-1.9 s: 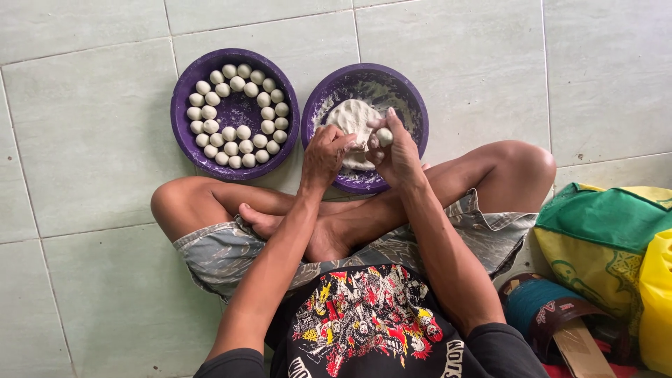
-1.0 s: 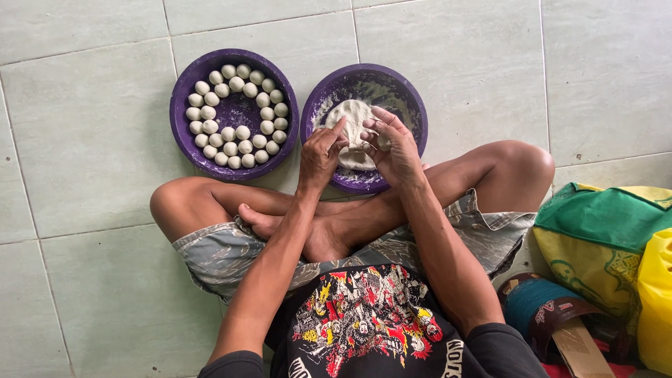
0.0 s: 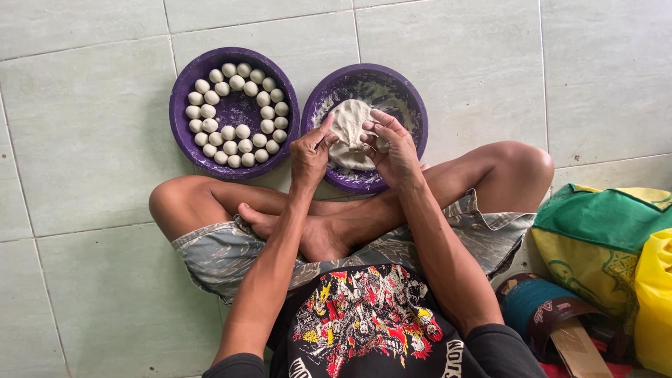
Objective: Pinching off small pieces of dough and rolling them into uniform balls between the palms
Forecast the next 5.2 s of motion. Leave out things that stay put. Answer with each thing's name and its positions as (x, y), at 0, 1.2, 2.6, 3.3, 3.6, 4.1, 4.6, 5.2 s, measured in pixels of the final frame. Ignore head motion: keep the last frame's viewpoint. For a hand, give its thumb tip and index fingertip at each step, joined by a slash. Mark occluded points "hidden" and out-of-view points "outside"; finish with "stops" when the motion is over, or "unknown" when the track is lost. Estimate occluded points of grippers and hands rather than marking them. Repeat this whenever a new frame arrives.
left hand: (340, 138)/(334, 116) (344, 142)/(330, 111) (332, 133)/(315, 103) (338, 141)/(305, 103) (324, 135)/(303, 103) (332, 142)/(308, 105) (328, 134)/(305, 102) (326, 137)/(299, 103)

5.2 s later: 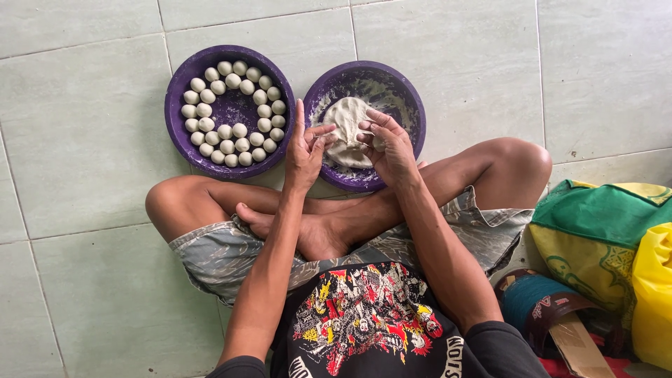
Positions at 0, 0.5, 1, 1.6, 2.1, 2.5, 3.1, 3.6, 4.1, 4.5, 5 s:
left hand: (324, 136)/(297, 102) (335, 140)/(301, 104) (327, 141)/(309, 106) (322, 139)/(301, 105) (331, 143)/(309, 105) (328, 140)/(307, 105) (317, 138)/(304, 102) (331, 139)/(304, 105) (313, 124)/(295, 99) (334, 128)/(311, 102) (310, 124)/(306, 101)
right hand: (373, 127)/(368, 113) (373, 127)/(368, 113) (374, 127)/(369, 113) (373, 128)/(369, 113) (373, 127)/(368, 114) (373, 127)/(368, 113) (373, 127)/(368, 113) (373, 127)/(368, 113) (372, 125)/(368, 112) (382, 113)/(365, 111) (339, 130)/(343, 114)

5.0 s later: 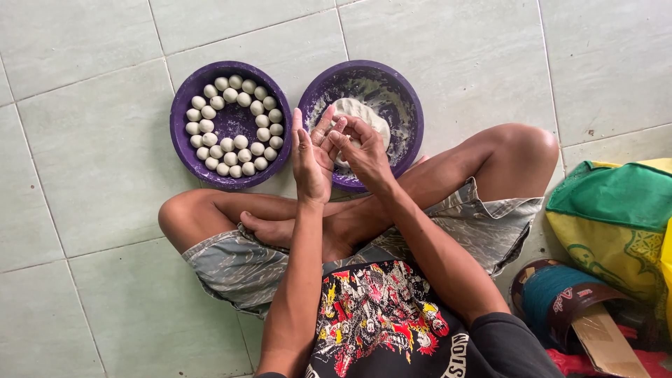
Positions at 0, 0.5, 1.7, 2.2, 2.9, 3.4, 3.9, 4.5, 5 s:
left hand: (298, 130)/(295, 107) (285, 137)/(292, 110) (307, 116)/(323, 76) (335, 139)/(340, 93) (339, 146)/(337, 99) (313, 119)/(312, 73) (327, 139)/(326, 98) (324, 127)/(317, 83) (319, 129)/(313, 93)
right hand: (329, 132)/(333, 116) (349, 98)/(338, 111) (370, 96)/(351, 80) (329, 136)/(330, 109) (328, 129)/(327, 109) (330, 135)/(331, 119) (334, 124)/(328, 102) (333, 132)/(325, 108) (329, 145)/(320, 121)

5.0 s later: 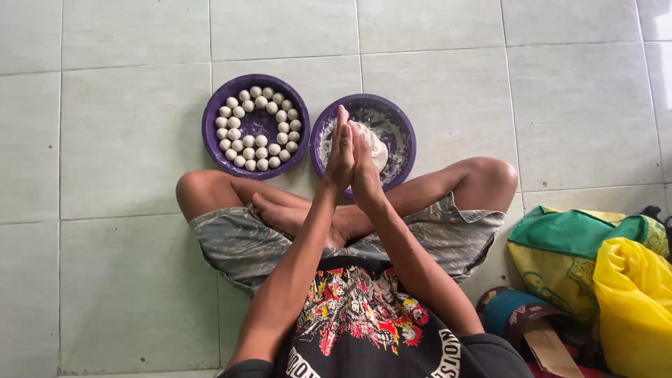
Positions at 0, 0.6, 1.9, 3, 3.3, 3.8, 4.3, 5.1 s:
left hand: (345, 126)/(342, 104) (356, 130)/(352, 113) (335, 127)/(347, 92) (337, 138)/(348, 102) (335, 135)/(344, 101) (348, 151)/(351, 120) (341, 151)/(350, 118) (340, 138)/(343, 109)
right hand: (349, 142)/(342, 126) (349, 131)/(341, 115) (362, 140)/(352, 123) (371, 135)/(354, 116) (362, 137)/(349, 122) (377, 119)/(366, 96) (389, 117)/(370, 95) (370, 123)/(353, 103)

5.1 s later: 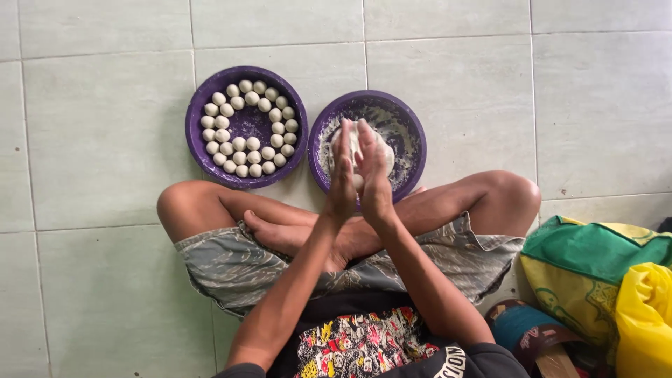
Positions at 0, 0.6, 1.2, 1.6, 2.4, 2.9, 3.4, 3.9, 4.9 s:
small white dough ball: (357, 182) (360, 184) (361, 185) (364, 184) (350, 184) (351, 182) (300, 150) (260, 132) (259, 136)
left hand: (346, 159)/(349, 119) (335, 152)/(344, 102) (333, 156)/(345, 102) (337, 156)/(345, 103) (327, 156)/(333, 114) (322, 156)/(329, 105) (239, 133)/(238, 113) (253, 140)/(253, 128) (255, 137)/(256, 130)
right hand: (384, 145)/(361, 113) (382, 159)/(359, 136) (383, 160)/(361, 137) (389, 141)/(366, 113) (383, 155)/(356, 126) (373, 155)/(350, 135) (298, 150)/(296, 136) (261, 142)/(254, 128) (264, 138)/(262, 128)

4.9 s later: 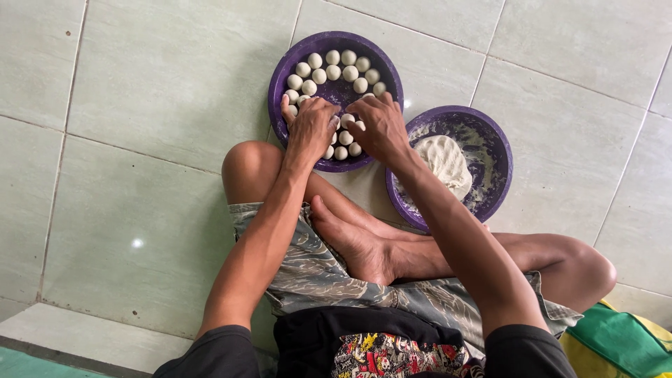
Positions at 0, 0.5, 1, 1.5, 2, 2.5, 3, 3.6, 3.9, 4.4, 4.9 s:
small piece of white dough: hidden hidden hidden hidden hidden hidden hidden (467, 193) (504, 176) (496, 188) (479, 189)
left hand: (340, 119)/(341, 111) (376, 168)/(377, 155) (384, 161)/(388, 149) (421, 187)/(429, 165) (420, 185)/(417, 166) (423, 189)/(417, 174) (425, 190)/(419, 173) (426, 190)/(422, 173) (431, 191)/(425, 159) (449, 189)/(444, 163) (450, 189)/(451, 164)
right hand: (349, 124)/(351, 112) (447, 160)/(450, 150) (434, 193)/(436, 170) (447, 190)/(452, 165) (432, 168)/(447, 170) (436, 186)/(448, 165) (451, 177)/(453, 166) (462, 186)/(455, 183) (515, 165)/(503, 165) (514, 161)/(488, 174) (503, 160)/(479, 155)

